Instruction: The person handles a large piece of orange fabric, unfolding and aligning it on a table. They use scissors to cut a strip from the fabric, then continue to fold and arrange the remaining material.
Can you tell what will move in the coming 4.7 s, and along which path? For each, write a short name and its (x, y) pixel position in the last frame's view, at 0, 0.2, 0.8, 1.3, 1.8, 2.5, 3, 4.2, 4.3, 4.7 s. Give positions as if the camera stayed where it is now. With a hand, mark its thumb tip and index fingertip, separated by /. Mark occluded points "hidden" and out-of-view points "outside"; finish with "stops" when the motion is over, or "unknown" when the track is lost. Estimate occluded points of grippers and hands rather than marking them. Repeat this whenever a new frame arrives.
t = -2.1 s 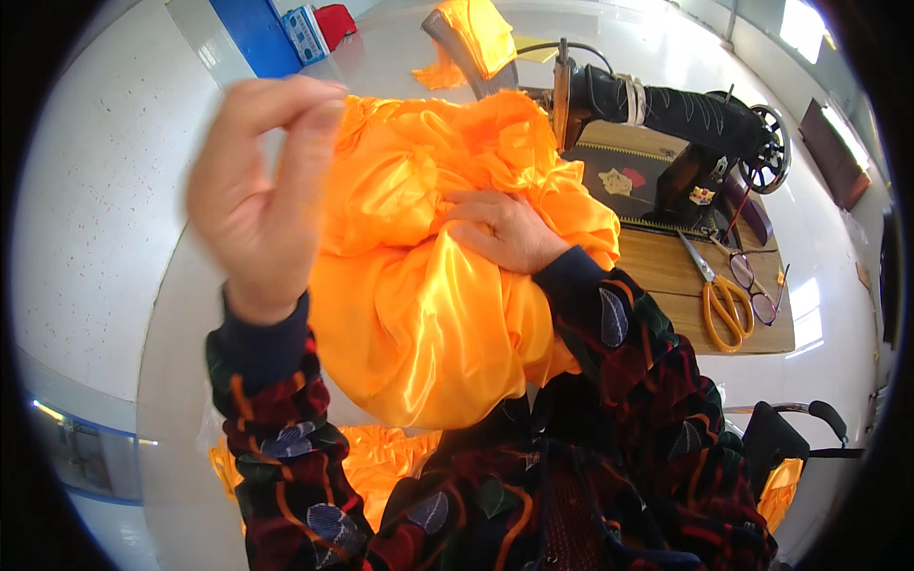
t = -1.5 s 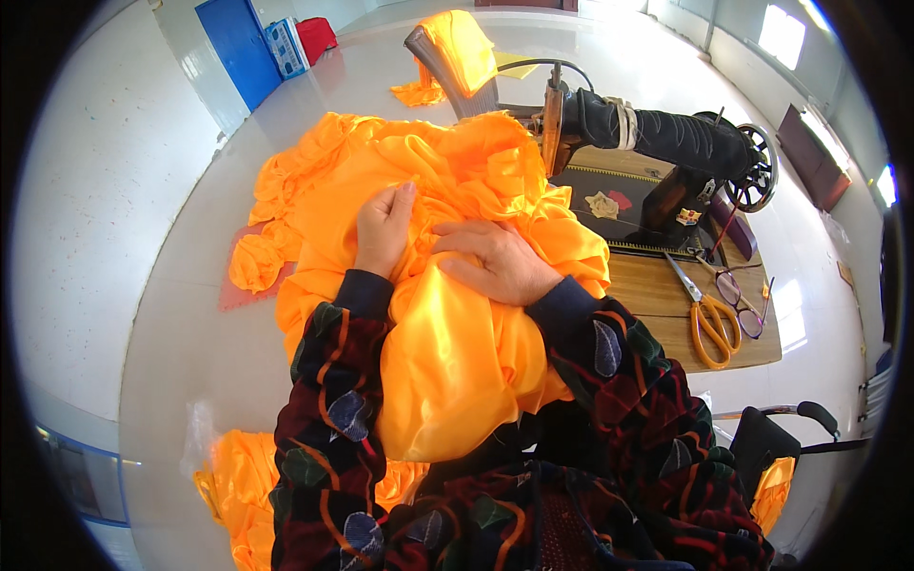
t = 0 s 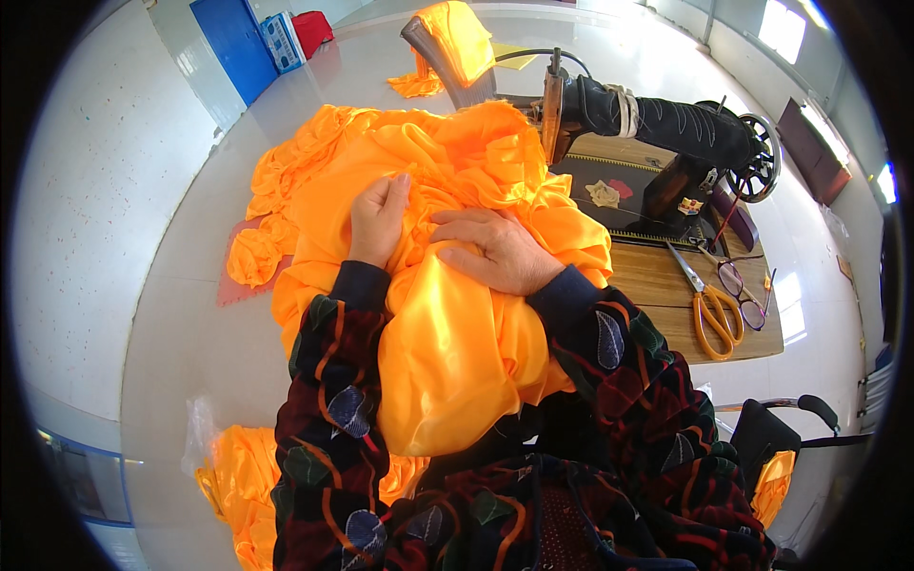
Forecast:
large orange satin fabric: (443, 264) (443, 265) (441, 265) (440, 266) (440, 266) (441, 271) (427, 289) (397, 294) (396, 297) (435, 302)
left hand: (404, 176)/(402, 205) (404, 176)/(402, 205) (403, 176)/(404, 203) (403, 176)/(404, 203) (404, 176)/(404, 203) (398, 220)/(381, 204) (290, 278)/(306, 266) (289, 272)/(277, 265) (283, 269)/(274, 267) (309, 272)/(306, 278)

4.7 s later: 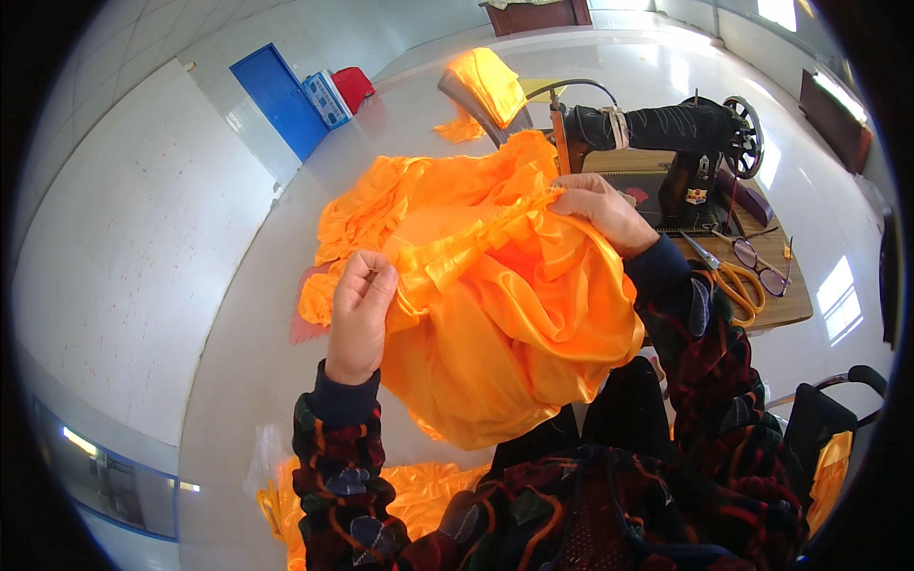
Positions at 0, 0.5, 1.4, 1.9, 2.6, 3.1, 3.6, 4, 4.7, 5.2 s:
large orange satin fabric: (483, 285) (498, 285) (498, 279) (500, 277) (501, 280) (490, 281) (489, 283) (495, 285) (500, 289) (496, 296)
left hand: (392, 269)/(390, 272) (431, 285)/(429, 274) (373, 212)/(391, 211) (351, 215)/(372, 210) (407, 274)/(418, 262) (401, 303)/(409, 296) (442, 316)/(425, 295) (376, 319)/(367, 299) (349, 360)/(310, 348) (379, 318)/(376, 299)
right hand: (554, 206)/(537, 204) (560, 238)/(551, 231) (559, 276)/(545, 273) (557, 278)/(553, 260) (593, 214)/(586, 212) (593, 213)/(595, 221) (593, 215)/(595, 223) (579, 260)/(579, 261) (545, 363)/(558, 346) (574, 308)/(578, 275)

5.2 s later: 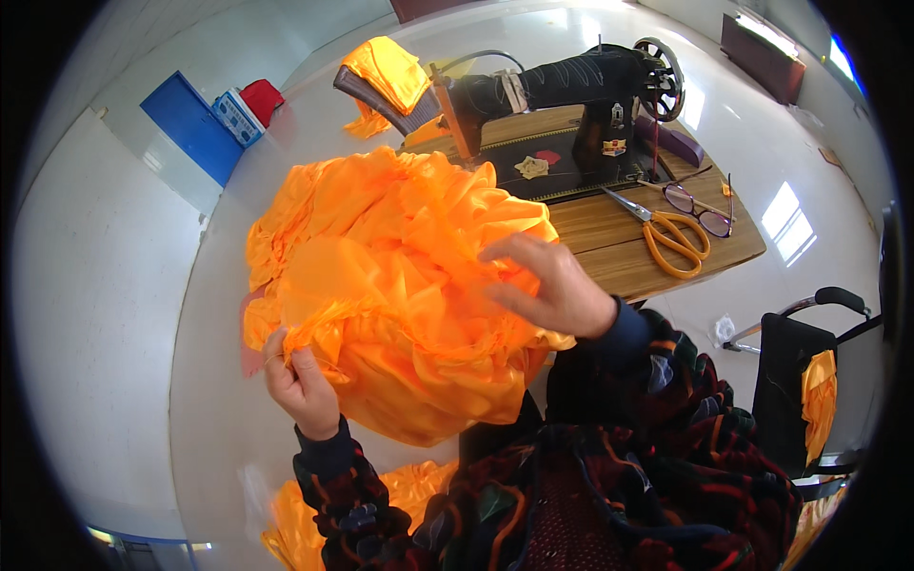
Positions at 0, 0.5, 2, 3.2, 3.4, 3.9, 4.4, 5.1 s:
large orange satin fabric: (407, 297) (370, 306) (430, 283) (401, 296) (400, 284) (363, 282) (374, 354) (377, 358)
left hand: (293, 347)/(285, 328) (232, 384)/(220, 370) (408, 239)/(412, 227) (362, 261)/(366, 253) (362, 265)/(366, 255) (339, 292)/(339, 277) (567, 443)/(585, 436) (471, 446)/(474, 434)
right hand: (490, 296)/(488, 260) (412, 176)/(422, 168) (467, 236)/(478, 215) (423, 196)/(422, 212) (392, 194)/(386, 202) (320, 164)/(324, 170) (466, 420)/(447, 408) (421, 314)/(417, 316)

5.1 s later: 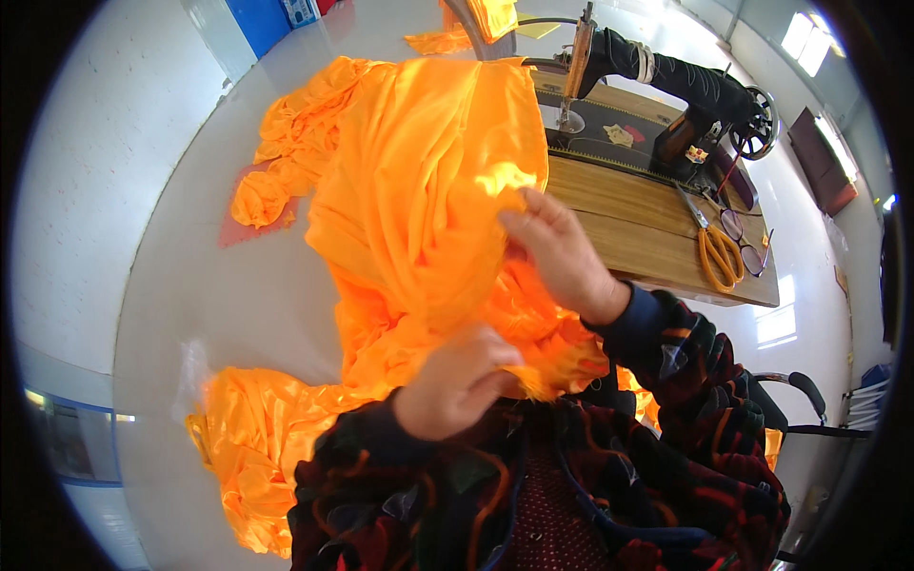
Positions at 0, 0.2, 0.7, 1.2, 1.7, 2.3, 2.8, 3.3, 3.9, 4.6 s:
large orange satin fabric: (436, 243) (432, 242) (409, 206) (430, 210) (456, 217) (521, 171) (474, 213) (383, 218) (387, 228) (380, 229)
left hand: (502, 373)/(518, 359) (430, 344)/(435, 330) (422, 282)/(423, 264) (429, 274)/(430, 255) (359, 146)/(362, 143) unknown
right hand: (502, 213)/(494, 215) (503, 156)/(502, 152) (453, 281)/(437, 264) (467, 277)/(456, 258) (531, 328)/(532, 312) (495, 263)/(492, 252) (568, 286)/(567, 259) (455, 298)/(437, 256) (492, 269)/(482, 250) (489, 305)/(498, 288)

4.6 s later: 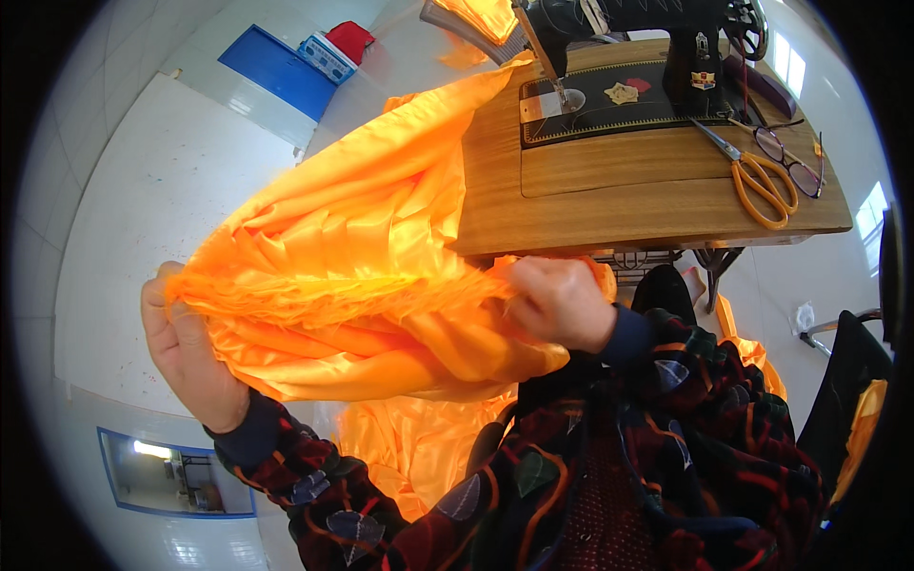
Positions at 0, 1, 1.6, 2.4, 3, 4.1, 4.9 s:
large orange satin fabric: (364, 271) (448, 261) (463, 282) (477, 297) stops
left hand: (184, 297)/(192, 290) (474, 336)/(466, 300) (452, 361)/(464, 340) (452, 381)/(460, 357) (474, 388)/(483, 369) (579, 366)/(585, 313) (592, 341)/(593, 325)
right hand: (508, 302)/(512, 286) (535, 326)/(524, 312) (561, 341)/(546, 320) (660, 327)/(654, 305) (643, 326)/(641, 317) (626, 333)/(632, 327) (612, 333)/(612, 312)

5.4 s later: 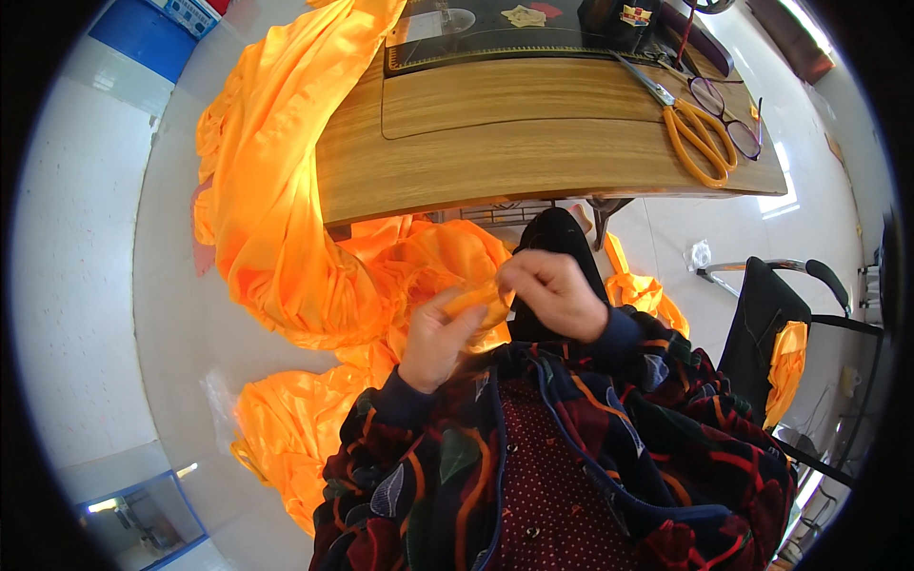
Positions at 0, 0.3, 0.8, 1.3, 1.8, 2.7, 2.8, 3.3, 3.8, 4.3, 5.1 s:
large orange satin fabric: (336, 278) (336, 278) (332, 265) (333, 275) (336, 279) (339, 279) (339, 279) (337, 278) (337, 278) (336, 272) (402, 260)
orange-handled scissors: (684, 121) (684, 121) (678, 124) (658, 232) (574, 337) (563, 337) (563, 337) (580, 319) (674, 140) (670, 128) (670, 128)
left hand: (480, 309)/(489, 292) (472, 307)/(480, 288) (468, 309)/(473, 291) (476, 307)/(480, 294) (481, 311)/(489, 298) (487, 316)/(495, 308) (488, 317)/(495, 309) (489, 319)/(493, 302) (491, 326)/(491, 302) (501, 330)/(503, 303) (471, 318)/(484, 299)
right hand: (511, 279)/(506, 275) (680, 143)/(685, 116) (712, 164)/(704, 123) (657, 270)/(657, 204) (572, 372)/(555, 318) (558, 366)/(550, 313) (559, 365)/(550, 316) (583, 349)/(574, 293) (670, 167)/(680, 115) (592, 253)/(580, 220) (655, 317)/(655, 312)

